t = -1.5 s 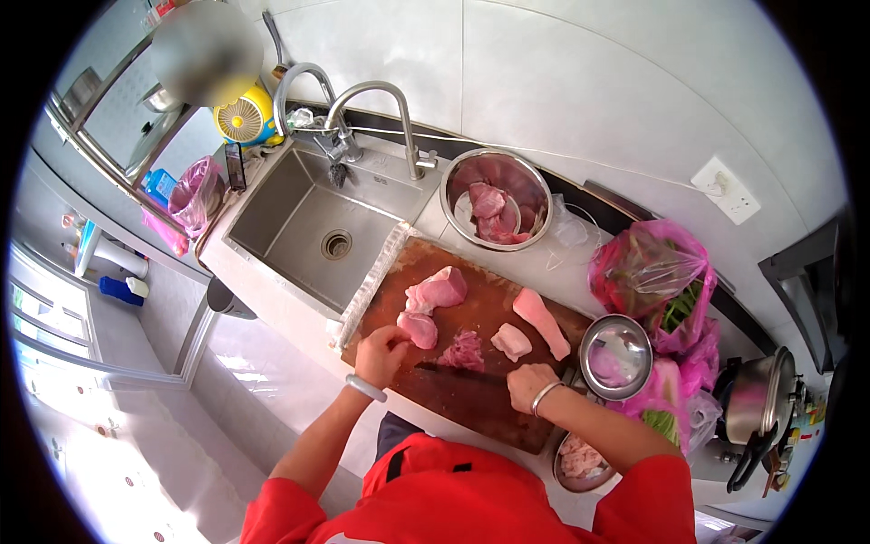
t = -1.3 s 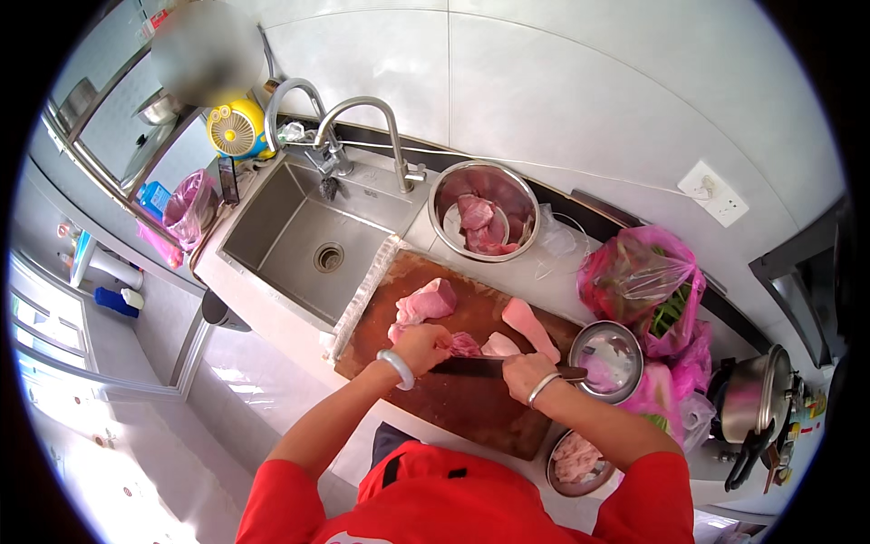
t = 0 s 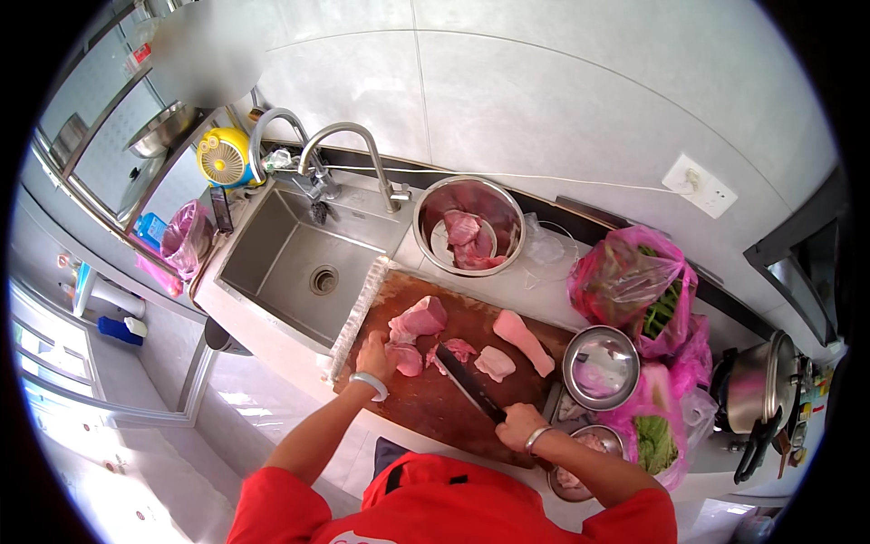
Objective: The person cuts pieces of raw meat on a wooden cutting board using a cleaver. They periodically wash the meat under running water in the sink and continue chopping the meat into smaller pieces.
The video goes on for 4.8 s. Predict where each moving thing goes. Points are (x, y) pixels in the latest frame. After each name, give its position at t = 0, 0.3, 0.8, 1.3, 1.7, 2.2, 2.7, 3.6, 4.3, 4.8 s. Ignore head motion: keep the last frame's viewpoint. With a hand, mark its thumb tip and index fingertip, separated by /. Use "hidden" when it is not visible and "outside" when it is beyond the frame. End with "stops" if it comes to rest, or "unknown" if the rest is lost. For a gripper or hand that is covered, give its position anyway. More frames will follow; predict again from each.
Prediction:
cleaver: (474, 388) (468, 385) (456, 388) (464, 376) (469, 372) (476, 370) (457, 381) (439, 395) (417, 399) (417, 398)
small slab of lean pork: (404, 359) (412, 363) (398, 388) (394, 388) (391, 386) (389, 387) (395, 387) (400, 385) stops
left hand: (399, 351)/(389, 341) (411, 366)/(398, 356) (396, 387)/(400, 376) (390, 381)/(393, 375) (373, 390)/(375, 385) (379, 396)/(374, 382) (393, 383)/(388, 378) (390, 391)/(393, 380) (398, 404)/(400, 389) (396, 403)/(401, 392)
right hand: (501, 426)/(503, 422) (489, 425)/(494, 425) (482, 425)/(487, 425) (488, 416)/(490, 418) (500, 407)/(505, 378) (491, 416)/(494, 421) (475, 425)/(480, 431) (466, 426)/(462, 414) (451, 433)/(449, 420) (448, 431)/(452, 426)

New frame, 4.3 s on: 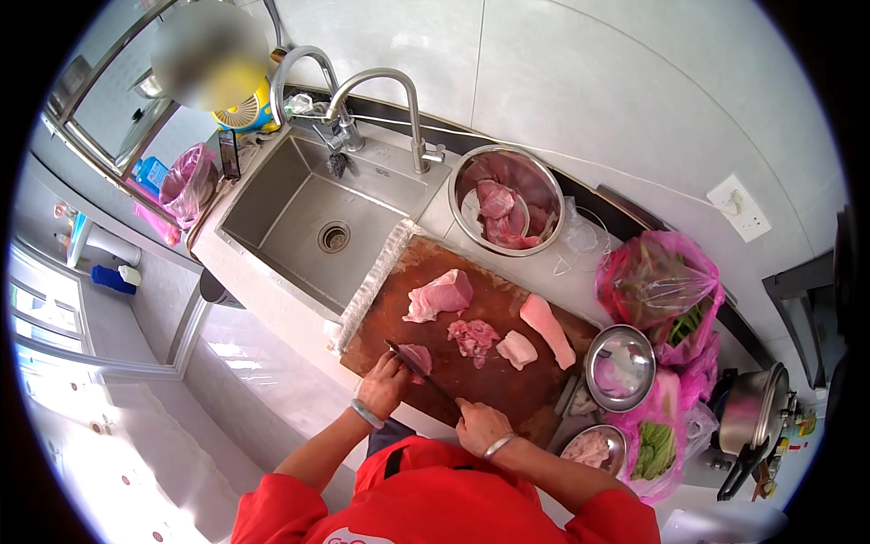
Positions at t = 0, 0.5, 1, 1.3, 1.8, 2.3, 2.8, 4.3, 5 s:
cleaver: (430, 379) (429, 379) (403, 355) (430, 376) (471, 370) (490, 381) (480, 382) (448, 386) (439, 364)
small slab of lean pork: (413, 359) (415, 362) (411, 358) (427, 366) (432, 361) (436, 362) (434, 364) (428, 372) (427, 374)
pink strip of pork: hidden hidden hidden (407, 364) (405, 368) (398, 356) (390, 345) stops
left hand: (408, 382)/(412, 366) (406, 381)/(413, 370) (408, 377)/(415, 371) (402, 380)/(415, 376) (392, 378)/(400, 367) (418, 363)/(432, 350) (432, 369)/(429, 361) (431, 375)/(445, 354) (431, 377)/(438, 367)
right hand: (463, 419)/(462, 404) (460, 417)/(463, 411) (437, 396)/(438, 397) (459, 406)/(459, 405) (490, 415)/(488, 410) (498, 429)/(502, 429) (490, 430)/(490, 431) (462, 435)/(467, 430) (461, 413)/(464, 410)

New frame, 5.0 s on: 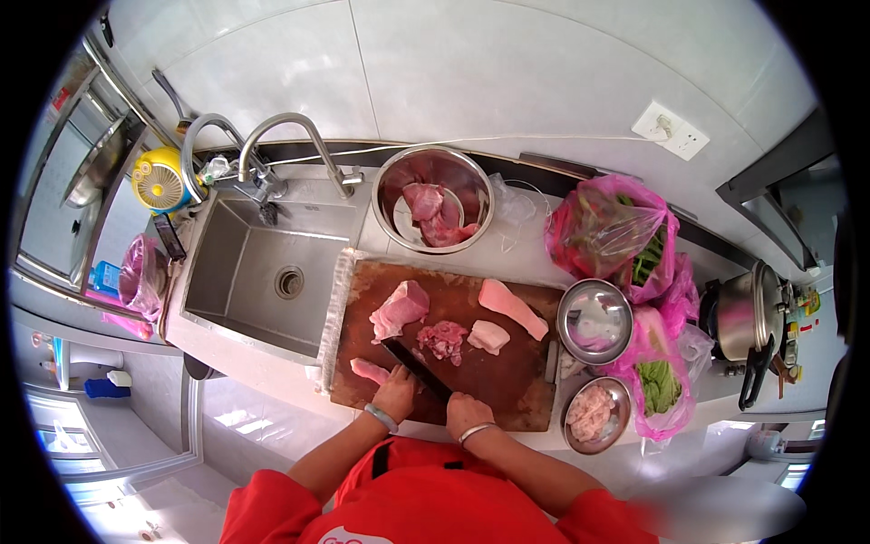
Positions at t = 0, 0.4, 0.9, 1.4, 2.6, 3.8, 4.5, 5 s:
cleaver: (421, 373) (442, 386) (432, 376) (444, 390) (432, 379) (450, 393) (439, 393) (434, 384)
right hand: (458, 411)/(460, 407) (482, 424)/(483, 419) (472, 415)/(473, 414) (481, 427)/(483, 423) (473, 415)/(474, 414) (487, 425)/(487, 418) (483, 427)/(485, 418) (476, 418)/(477, 412)

